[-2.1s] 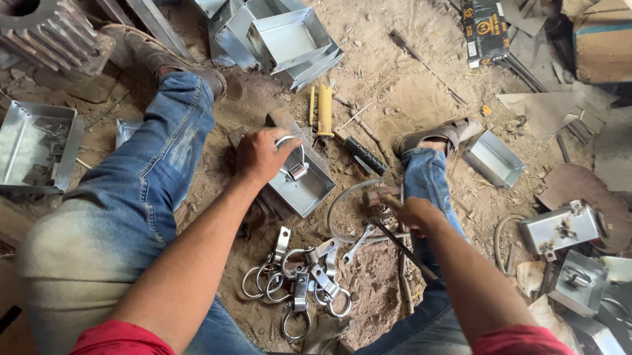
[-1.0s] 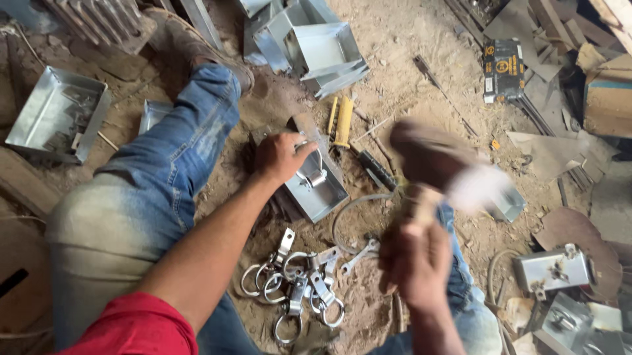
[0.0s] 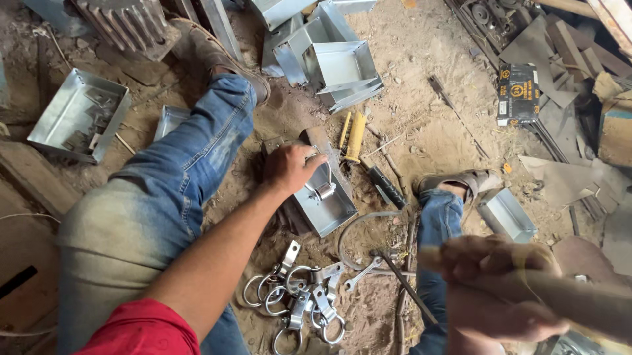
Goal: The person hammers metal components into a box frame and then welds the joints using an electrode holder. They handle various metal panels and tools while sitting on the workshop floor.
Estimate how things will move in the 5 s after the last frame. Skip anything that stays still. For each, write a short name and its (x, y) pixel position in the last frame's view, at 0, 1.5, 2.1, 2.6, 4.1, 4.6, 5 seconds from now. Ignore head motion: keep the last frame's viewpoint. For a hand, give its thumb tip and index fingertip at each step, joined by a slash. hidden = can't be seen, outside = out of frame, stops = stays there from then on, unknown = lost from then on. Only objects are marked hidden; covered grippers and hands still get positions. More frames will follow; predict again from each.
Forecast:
ball-peen hammer with wooden handle: (553, 296) (481, 231) (446, 201) (349, 213) (370, 243) (379, 240) (373, 238)
open galvanized metal box: (325, 204) (325, 201) (324, 200) (316, 202) (278, 164) (318, 198) (320, 197)
steel ring handle with bracket: (322, 184) (321, 183) (321, 182) hidden (289, 170) (331, 200) (318, 179)
left hand: (325, 158)/(313, 153) (329, 158)/(319, 154) (327, 158)/(317, 155) (326, 160)/(313, 160) (326, 194)/(327, 186) (346, 198)/(343, 189) (324, 151)/(312, 148)
right hand: (545, 296)/(482, 263) (423, 247)/(419, 253) (419, 237)/(414, 245) (339, 228)/(351, 223) (357, 256)/(357, 277) (364, 253)/(363, 272) (360, 253)/(359, 269)

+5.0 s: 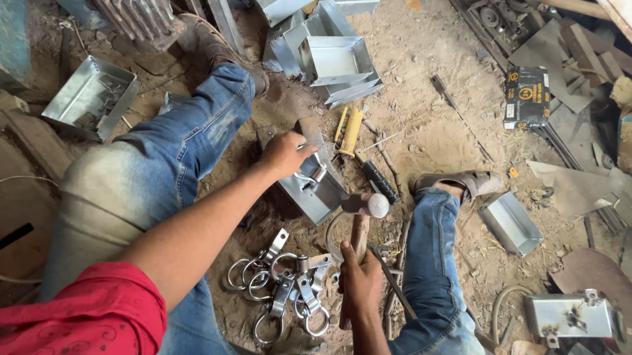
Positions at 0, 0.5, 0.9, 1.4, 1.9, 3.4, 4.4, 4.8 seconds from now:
ball-peen hammer with wooden handle: (360, 232) (361, 230) (358, 231) (357, 231) (355, 231) (335, 212) (346, 218) (353, 213)
left hand: (317, 146)/(307, 144) (310, 153)/(298, 157) (311, 149)/(301, 156) (312, 144)/(299, 149) (316, 147)/(301, 152) (321, 163)/(305, 159) (324, 164)/(305, 161) (318, 161)/(303, 157)
right hand: (346, 246)/(345, 262) (345, 245)/(346, 262) (344, 246)/(345, 262) (343, 245)/(344, 264) (342, 245)/(344, 264) (329, 228)/(330, 247) (335, 229)/(350, 236) (342, 231)/(349, 244)

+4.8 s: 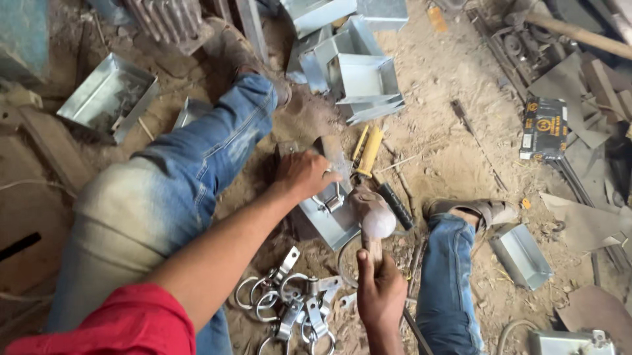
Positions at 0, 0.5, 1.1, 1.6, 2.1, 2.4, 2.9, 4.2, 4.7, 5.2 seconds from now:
ball-peen hammer with wooden handle: (372, 234) (393, 230) (354, 225) (371, 229) (363, 220) (346, 219) (347, 222) (368, 284) (369, 284) (397, 274)
open galvanized metal box: (331, 214) (331, 214) (325, 207) (325, 204) (325, 203) (325, 200) (321, 201) (323, 190) (321, 197) (326, 197)
steel ring handle with bracket: (331, 198) (327, 199) (323, 191) (319, 193) (319, 193) (319, 193) (319, 193) (351, 211) (321, 192) (321, 192)
left hand: (339, 177)/(323, 170) (337, 178)/(319, 175) (312, 169)/(321, 163) (306, 178)/(300, 161) (304, 178)/(299, 163) (310, 174)/(305, 158) (310, 175)/(303, 163) (346, 224)/(346, 216) (299, 176)/(294, 157) (299, 178)/(294, 171)
right hand: (361, 252)/(365, 265) (380, 248)/(370, 254) (346, 241)/(344, 260) (357, 242)/(354, 254) (355, 239)/(355, 250) (336, 233)/(342, 253) (342, 241)/(337, 260) (364, 272)/(358, 281) (364, 272)/(358, 282) (399, 275)/(388, 276)

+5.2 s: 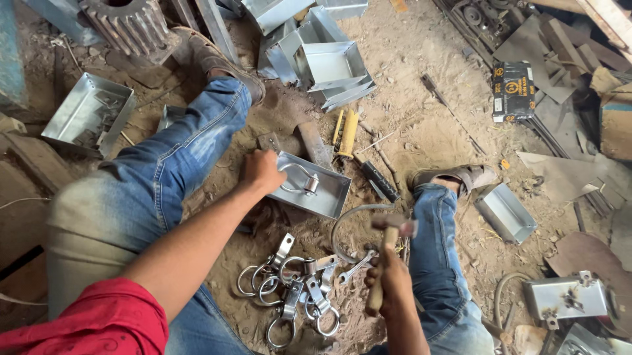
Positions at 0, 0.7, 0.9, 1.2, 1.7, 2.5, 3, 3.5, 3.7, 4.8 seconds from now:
ball-peen hammer with wooden handle: (387, 248) (334, 216) (361, 223) (377, 234) (353, 242) (353, 239) (352, 239) (353, 240) (351, 239) (371, 226)
steel ring handle with bracket: (303, 181) (303, 181) (303, 181) (303, 181) (320, 178) (332, 189) (306, 197) stops
left hand: (280, 172)/(275, 166) (279, 169)/(273, 165) (279, 171)/(276, 168) (282, 173)/(276, 166) (326, 187)/(325, 164) (331, 199)/(334, 179) (278, 167)/(276, 148) (283, 161)/(280, 157) (285, 198)/(276, 181) (275, 216)/(275, 214)
right hand: (389, 249)/(380, 251) (329, 228)/(328, 225) (356, 240)/(358, 232) (369, 245)/(368, 244) (344, 251)/(352, 249) (342, 249)/(350, 248) (341, 250)/(352, 249) (343, 250)/(352, 249) (341, 247)/(348, 248) (367, 235)/(361, 245)

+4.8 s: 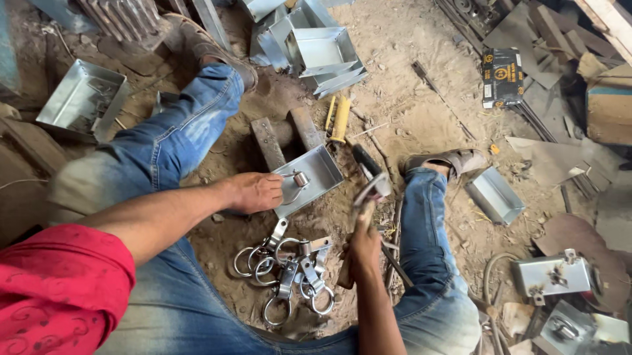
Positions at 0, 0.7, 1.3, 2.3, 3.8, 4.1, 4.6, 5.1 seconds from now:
ball-peen hammer with wooden handle: (365, 212) (332, 179) (307, 189) (386, 183) (372, 211) stops
open galvanized metal box: (306, 180) (313, 183) (306, 185) (308, 181) (304, 179) (306, 181) (311, 173) (272, 147)
steel ring handle with bracket: (295, 183) (295, 183) (295, 183) (295, 183) (295, 183) (295, 183) (295, 183) (297, 162)
welding electrode holder with black handle: (363, 160) (363, 160) (363, 160) (363, 160) (359, 136) (360, 125) (405, 153) (399, 232)
left hand: (271, 203)/(271, 201) (280, 212)/(277, 210) (274, 210)/(272, 205) (284, 226)/(279, 211) (297, 232)/(274, 210) (294, 233)/(272, 211) (304, 209)/(287, 198) (261, 112)/(261, 132)
right hand: (362, 220)/(356, 230) (351, 209)/(345, 210) (314, 216)/(316, 217) (385, 208)/(394, 200) (356, 174)/(367, 171) (355, 168)/(361, 165) (402, 179)/(416, 162) (372, 232)/(391, 209)

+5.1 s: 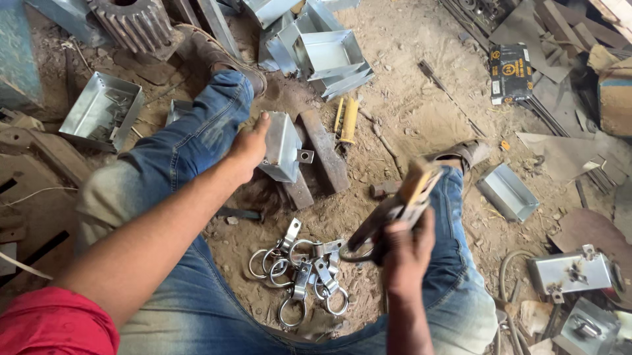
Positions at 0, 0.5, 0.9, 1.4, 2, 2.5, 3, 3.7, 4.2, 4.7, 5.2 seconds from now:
welding electrode holder with black handle: (407, 205) (338, 215) (326, 212) (322, 201) (321, 205) (326, 208) (314, 206) (316, 205) (318, 206) (317, 203) (332, 203)
left hand: (267, 113)/(268, 133) (262, 115)/(263, 138) (248, 104)/(255, 131) (249, 107)/(259, 135) (250, 108)/(257, 132) (250, 110)/(255, 134) (249, 111)/(253, 133) (248, 111)/(248, 127) (256, 121)/(249, 126) (251, 112)/(252, 128) (249, 106)/(253, 129)
right hand: (381, 221)/(398, 199) (320, 234)/(335, 224) (308, 228)/(325, 218) (307, 218)/(323, 212) (303, 218)/(321, 217) (310, 221)/(325, 216) (306, 222)/(321, 213) (301, 220)/(321, 209) (304, 222)/(318, 219) (304, 222)/(315, 219) (315, 221)/(328, 215)

